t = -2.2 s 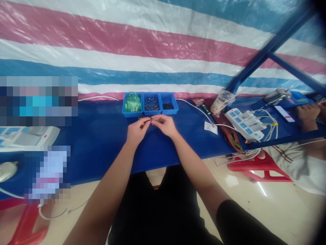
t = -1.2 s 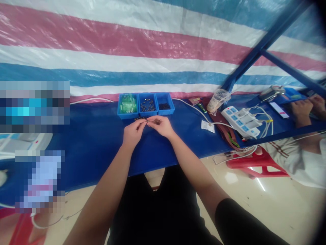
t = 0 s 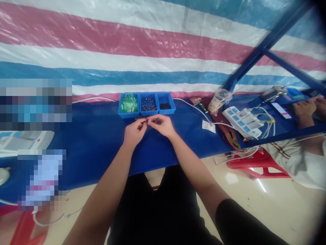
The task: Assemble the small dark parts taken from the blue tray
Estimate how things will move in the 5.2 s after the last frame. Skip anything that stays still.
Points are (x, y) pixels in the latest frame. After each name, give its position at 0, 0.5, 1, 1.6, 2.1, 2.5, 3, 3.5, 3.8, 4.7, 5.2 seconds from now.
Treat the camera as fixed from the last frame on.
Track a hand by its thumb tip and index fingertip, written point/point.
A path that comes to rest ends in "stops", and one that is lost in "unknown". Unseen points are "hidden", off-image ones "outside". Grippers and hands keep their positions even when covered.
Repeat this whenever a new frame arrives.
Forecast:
small dark part assembly: (147, 121) (147, 121) (147, 121) (140, 120) (129, 123) (123, 122) (122, 122) (135, 123) (143, 124) (150, 120) (149, 122)
small black part: hidden hidden hidden hidden hidden (139, 131) (140, 132) (142, 134) (150, 123) hidden hidden
left hand: (146, 124)/(147, 120) (146, 125)/(147, 121) (145, 123)/(146, 121) (141, 122)/(142, 121) (131, 119)/(132, 119) (126, 118)/(129, 117) (125, 118)/(130, 120) (133, 119)/(133, 124) (146, 122)/(144, 121) (149, 122)/(149, 121) (148, 123)/(149, 122)
right hand: (149, 123)/(149, 119) (148, 123)/(148, 120) (149, 122)/(149, 120) (152, 113)/(151, 110) (140, 133)/(140, 130) (139, 133)/(139, 130) (141, 135)/(139, 134) (145, 135)/(141, 135) (152, 124)/(149, 123) (150, 122)/(149, 120) (150, 123)/(150, 118)

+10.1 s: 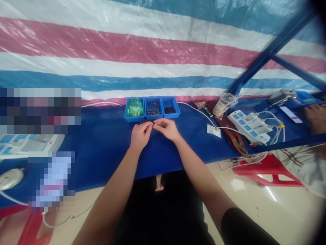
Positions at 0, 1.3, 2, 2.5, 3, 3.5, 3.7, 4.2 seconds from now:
small dark part assembly: (153, 124) (153, 126) (153, 124) (149, 125) (140, 125) (139, 125) (141, 125) (153, 123)
small black part: hidden hidden hidden hidden hidden (150, 128) (151, 128) (154, 122)
left hand: (152, 126)/(153, 124) (153, 127)/(153, 125) (151, 127)/(151, 124) (150, 127)/(150, 125) (144, 123)/(144, 122) (142, 123)/(142, 122) (144, 123)/(144, 122) (152, 125)/(152, 123)
right hand: (154, 127)/(154, 123) (153, 129)/(153, 124) (153, 127)/(153, 123) (154, 125)/(154, 123) (155, 127)/(151, 124) (152, 130)/(148, 127) (153, 129)/(149, 128) (155, 122)/(157, 118)

